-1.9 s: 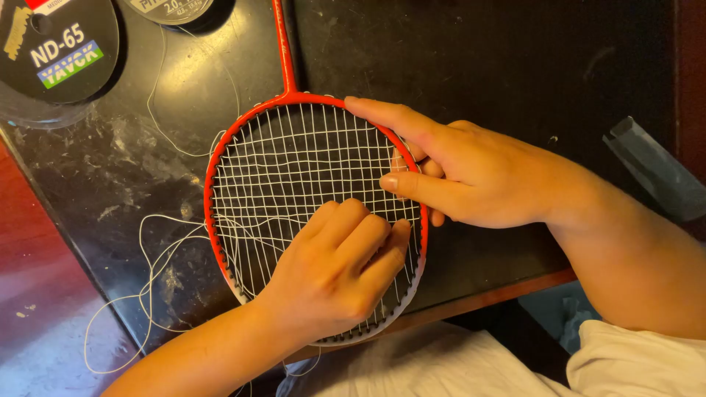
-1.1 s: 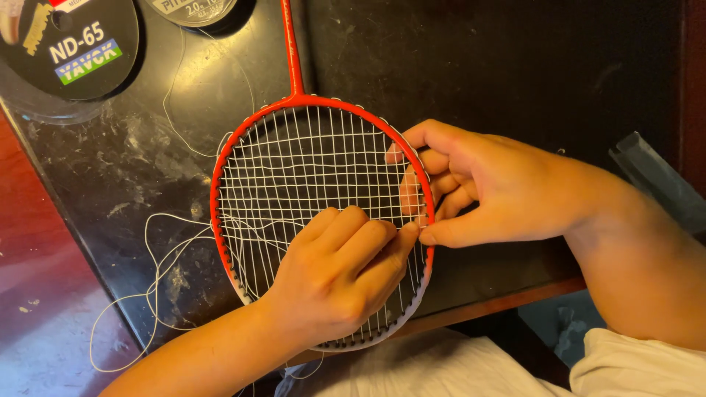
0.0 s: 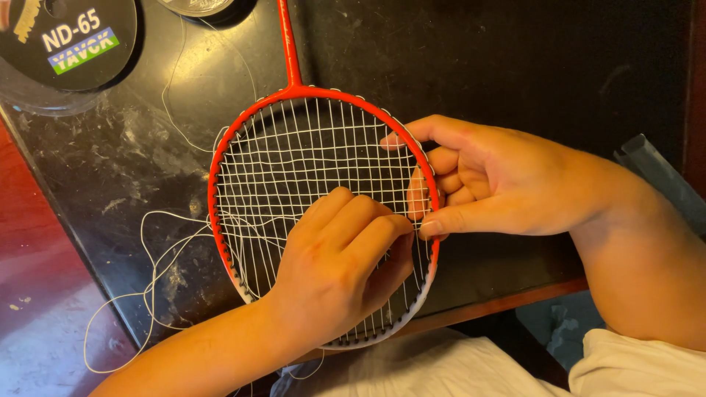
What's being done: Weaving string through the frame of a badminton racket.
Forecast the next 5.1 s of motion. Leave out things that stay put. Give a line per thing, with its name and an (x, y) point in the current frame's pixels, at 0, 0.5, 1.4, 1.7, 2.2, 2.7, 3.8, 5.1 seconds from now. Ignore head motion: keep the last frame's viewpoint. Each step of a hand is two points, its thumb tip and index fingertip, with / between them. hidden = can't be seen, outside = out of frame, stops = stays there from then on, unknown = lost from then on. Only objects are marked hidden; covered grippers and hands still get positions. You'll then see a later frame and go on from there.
red and white badminton racket: (323, 213) (320, 215) (304, 207) (304, 205) (303, 210) (300, 208) stops
left hand: (405, 243)/(404, 228) (424, 252)/(413, 222) (406, 248)/(397, 224) (405, 245)/(401, 222) (392, 231)/(391, 222) (395, 253)/(408, 226) (391, 256)/(387, 242) (397, 260)/(385, 252)
right hand: (432, 228)/(382, 154) (429, 225)/(383, 154) (412, 209)/(368, 138) (411, 206)/(365, 135) (413, 199)/(370, 138) (413, 197)/(366, 140) (409, 196)/(373, 136) (428, 231)/(375, 135)

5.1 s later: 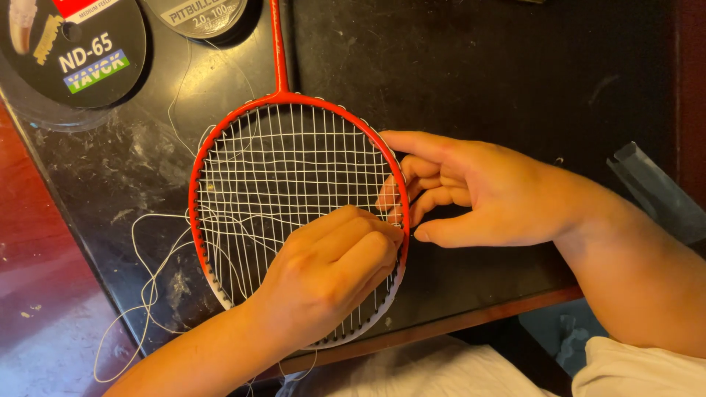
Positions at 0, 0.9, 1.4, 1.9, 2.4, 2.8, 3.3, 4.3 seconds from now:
red and white badminton racket: (299, 215) (300, 216) (288, 217) (316, 224) (326, 244) (353, 252) (342, 247) (337, 244)
white racket string: (176, 248) (177, 247) (175, 253) (211, 319) (219, 305) (237, 292) (242, 291) (254, 278)
left hand: (395, 263)/(383, 255) (407, 260)/(392, 241) (403, 258)/(398, 179) (207, 170)/(183, 148) (224, 145)/(238, 172) (217, 150)/(237, 185) (226, 146)/(243, 180) (221, 148)/(245, 173)
right hand: (426, 235)/(374, 144) (418, 233)/(369, 140) (540, 182)/(490, 150) (493, 230)/(500, 203) (506, 193)/(494, 181) (497, 276)/(469, 231) (558, 213)/(554, 213) (583, 195)/(571, 190)

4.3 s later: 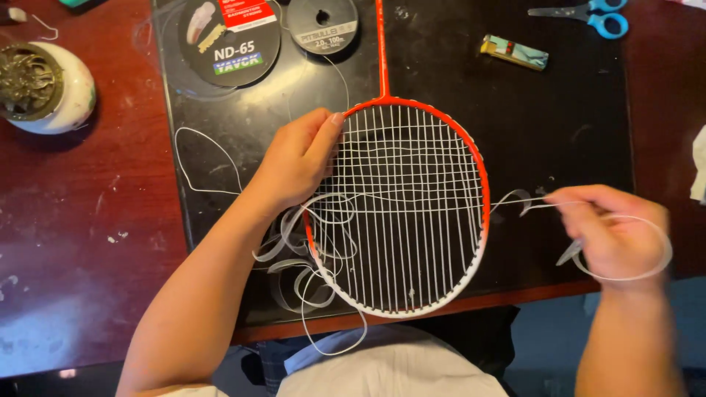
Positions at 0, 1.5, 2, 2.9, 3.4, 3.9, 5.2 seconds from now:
white racket string: (331, 221) (322, 226) (353, 215) (360, 216) (434, 219) (532, 222) (575, 256)
right hand: (564, 205)/(556, 204) (640, 239)/(641, 218) (624, 195)/(624, 192) (494, 219)/(485, 208) unknown

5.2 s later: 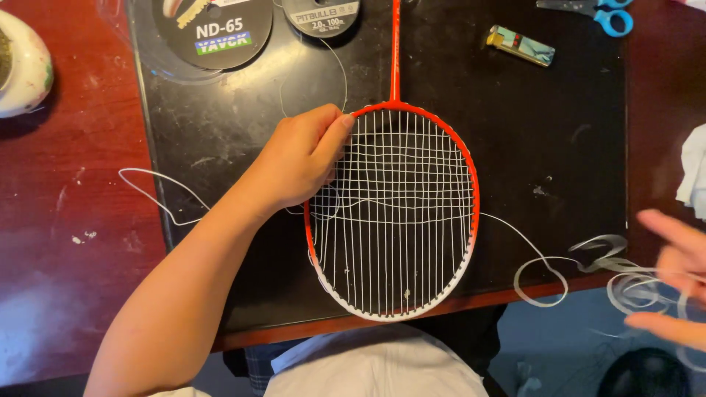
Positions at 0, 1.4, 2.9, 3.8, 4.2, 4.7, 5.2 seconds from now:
red and white badminton racket: (392, 208) (391, 209) (395, 220) (373, 211) (367, 217) stops
white racket string: (568, 261) (551, 267) (527, 253) (553, 260) (583, 269) (586, 333) (587, 308)
left hand: (351, 118)/(338, 148) (357, 120)/(348, 149) (365, 123)/(357, 134) (356, 123)/(345, 123) (439, 181)/(445, 161) (560, 302)/(562, 286) (510, 250)/(522, 257)
right hand: (615, 313)/(613, 232) (598, 260)/(602, 229) (526, 228)/(528, 245) (558, 278)/(559, 206) (585, 280)/(661, 193) (628, 361)/(655, 292) (613, 298)/(627, 277)

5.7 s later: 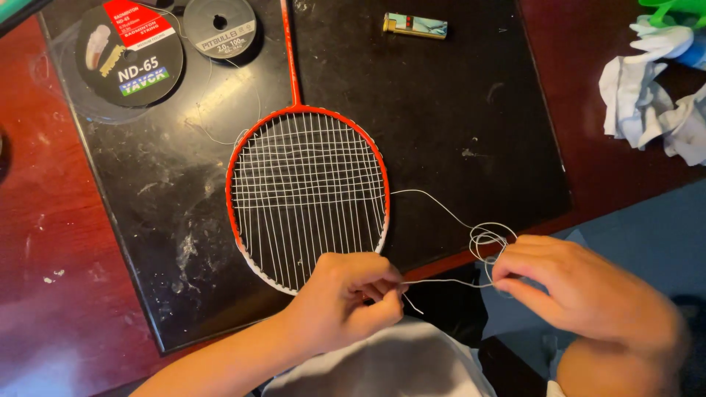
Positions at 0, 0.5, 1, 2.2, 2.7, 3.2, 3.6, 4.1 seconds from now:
white racket string: (485, 243) (474, 251) (486, 225) (499, 218) stops
left hand: (392, 296)/(394, 292) (388, 282)/(387, 280) (400, 266)/(393, 249) (392, 252)/(373, 254) (391, 250)/(369, 258) (390, 250)/(369, 257) (391, 252)/(369, 256) (383, 237)/(380, 216)
right hand: (501, 288)/(503, 281) (489, 269)/(489, 262) (409, 268)/(396, 241) (414, 220)/(420, 215) (413, 220)/(416, 214) (405, 218)/(409, 210) (403, 218)/(404, 211) (399, 217)/(401, 207)

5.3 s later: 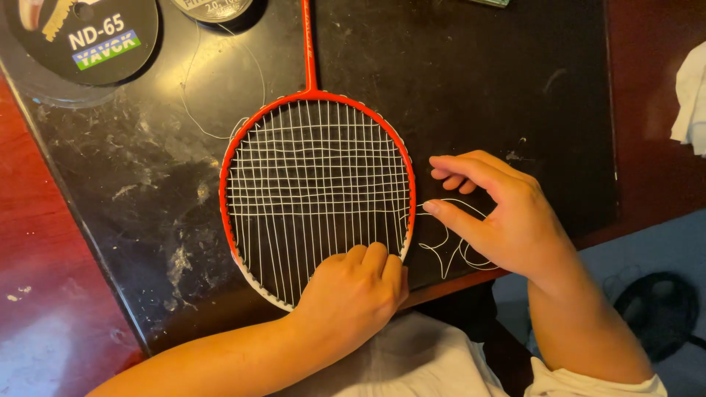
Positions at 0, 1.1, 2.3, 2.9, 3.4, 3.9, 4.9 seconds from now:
red and white badminton racket: (318, 202) (320, 196) (323, 193) (323, 201) (329, 201) stops
white racket string: (458, 245) (443, 244) (442, 246) (456, 253) (452, 223) (447, 238) (447, 253)
left hand: (400, 278)/(378, 288) (404, 275)/(377, 284) (398, 238)/(399, 212) (386, 246)/(384, 218) (379, 251)/(377, 224) (379, 256)/(378, 229) (390, 254)/(385, 219)
right hand: (433, 209)/(436, 164) (412, 219)/(402, 184) (413, 210)/(403, 156) (418, 219)/(404, 158) (417, 240)/(407, 163) (410, 238)/(409, 163) (409, 222)/(407, 159)

